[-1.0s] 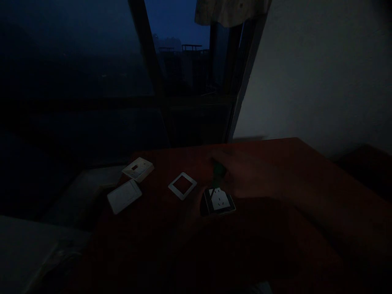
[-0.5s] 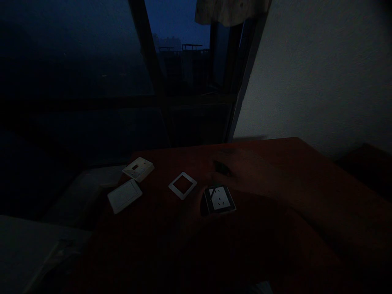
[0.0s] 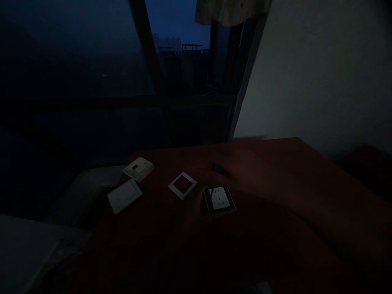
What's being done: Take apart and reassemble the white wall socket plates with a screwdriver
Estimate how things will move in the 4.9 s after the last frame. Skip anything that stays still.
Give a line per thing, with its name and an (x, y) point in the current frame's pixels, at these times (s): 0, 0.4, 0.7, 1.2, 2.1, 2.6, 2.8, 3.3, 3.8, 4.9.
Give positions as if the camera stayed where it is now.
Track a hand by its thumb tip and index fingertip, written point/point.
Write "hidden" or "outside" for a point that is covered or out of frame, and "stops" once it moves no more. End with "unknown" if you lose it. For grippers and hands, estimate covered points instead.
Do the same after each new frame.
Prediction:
right hand: (214, 173)/(209, 166) (214, 168)/(218, 163) (215, 171)/(214, 165) (212, 166)/(216, 161) (215, 178)/(204, 160) (216, 171)/(211, 157) (216, 173)/(209, 164) (216, 180)/(204, 166) (217, 179)/(209, 164) (218, 174)/(215, 167)

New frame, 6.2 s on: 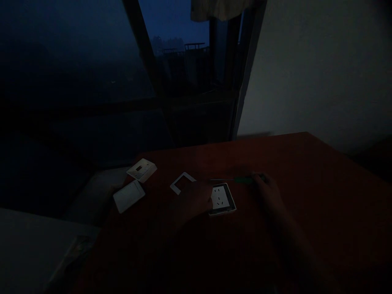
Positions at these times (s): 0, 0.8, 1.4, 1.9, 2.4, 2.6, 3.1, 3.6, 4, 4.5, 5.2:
green-handled screwdriver: (239, 180) (239, 180) (239, 180) (239, 180) (239, 180) (239, 180) (239, 180) (245, 172) (238, 179) (234, 179) (238, 178)
five-hole socket module: (220, 198) (219, 197) (218, 197) (218, 197) (219, 196) (219, 196) (218, 196) (214, 192) (213, 193) (217, 187) (221, 186)
left hand: (210, 201)/(211, 200) (208, 198)/(208, 200) (204, 194)/(209, 196) (208, 198)/(208, 198) (210, 195)/(208, 196) (211, 194)/(207, 198) (207, 198)/(207, 197) (202, 198)/(204, 198) (204, 195)/(202, 197) (206, 191)/(205, 192) (208, 185)/(206, 189)
right hand: (251, 172)/(251, 178) (248, 173)/(247, 177) (248, 173)/(247, 177) (248, 174)/(247, 177) (248, 173)/(247, 178) (248, 173)/(247, 178) (247, 174)/(247, 178) (262, 168)/(257, 176) (245, 181)/(236, 182) (234, 184)/(231, 191) (230, 185)/(230, 185)

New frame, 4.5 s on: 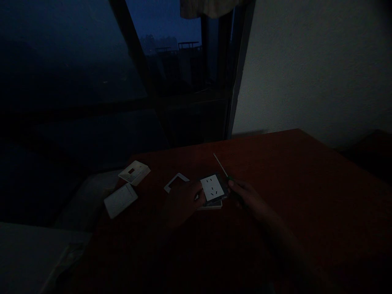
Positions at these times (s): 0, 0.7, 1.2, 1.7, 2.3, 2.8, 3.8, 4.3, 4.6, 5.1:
green-handled screwdriver: (229, 178) (233, 177) (238, 174) (238, 174) (235, 176) (229, 180) (231, 177) (237, 175) (244, 172) (239, 174)
five-hole socket module: (213, 187) (216, 186) (220, 182) (219, 184) (217, 185) (213, 191) (194, 212) stops
white socket back box: (211, 201) (211, 201) (211, 201) (211, 201) (211, 201) (211, 201) (211, 201) (219, 190) (204, 167) (162, 168)
left hand: (201, 192)/(201, 193) (204, 185)/(202, 189) (160, 206)/(163, 205) (188, 203)/(191, 193) (210, 202)/(207, 180) (218, 207)/(213, 178) (198, 229)/(194, 196) (223, 205)/(222, 179) (209, 176)/(202, 158) (173, 169)/(159, 161)
right hand: (229, 183)/(227, 191) (226, 185)/(226, 185) (231, 181)/(232, 185) (232, 181)/(232, 186) (230, 183)/(229, 187) (225, 190)/(223, 190) (229, 186)/(229, 185) (232, 182)/(234, 185) (238, 178)/(240, 183) (235, 181)/(237, 184)

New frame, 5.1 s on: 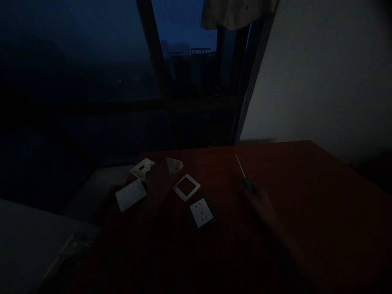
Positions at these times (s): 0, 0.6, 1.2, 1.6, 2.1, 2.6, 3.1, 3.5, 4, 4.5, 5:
green-handled screwdriver: (246, 180) (245, 182) (244, 182) (235, 187) (216, 196) (219, 194) stops
five-hole socket module: (202, 212) (202, 212) (202, 212) (202, 212) (208, 208) stops
white square cover frame: (187, 187) (187, 187) (189, 186) (192, 195) (203, 208) (207, 208) stops
left hand: (180, 169)/(167, 160) (191, 187)/(187, 179) (191, 194)/(192, 195) (198, 212)/(198, 210) (202, 225)/(209, 219) (203, 224)/(201, 194) (204, 224)/(205, 195) (205, 222)/(205, 193) (208, 221)/(204, 192) (207, 224)/(196, 190) (208, 225)/(199, 194)
right hand: (241, 187)/(243, 190) (240, 188)/(241, 192) (240, 188)/(241, 192) (231, 193)/(230, 197) (214, 205)/(213, 205) (218, 203)/(215, 203) (217, 202)/(215, 203) (218, 203)/(214, 200) (217, 207)/(214, 198) stops

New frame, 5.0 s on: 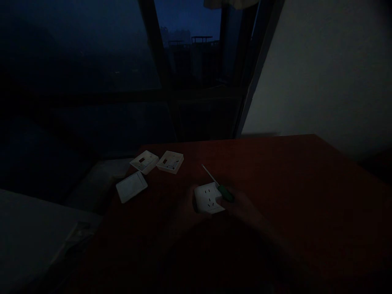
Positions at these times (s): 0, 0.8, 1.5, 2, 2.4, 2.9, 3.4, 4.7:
green-handled screwdriver: (220, 188) (220, 187) (221, 188) (220, 188) (216, 190) (196, 171) (186, 174) (186, 174)
five-hole socket module: (209, 198) (211, 197) (164, 178) stops
white square cover frame: (209, 198) (211, 197) (165, 178) (166, 178) (165, 178) stops
left hand: (208, 216)/(199, 187) (211, 214)/(212, 182) (168, 187)/(163, 168) (169, 187)/(165, 166) (165, 186)/(165, 176) (207, 226)/(207, 215) unknown
right hand: (218, 200)/(217, 191) (218, 197)/(216, 193) (219, 197)/(218, 196) (220, 196)/(218, 198) (222, 196)/(218, 193) (200, 180)/(196, 170) (198, 186)/(196, 174) (220, 182)/(217, 188)

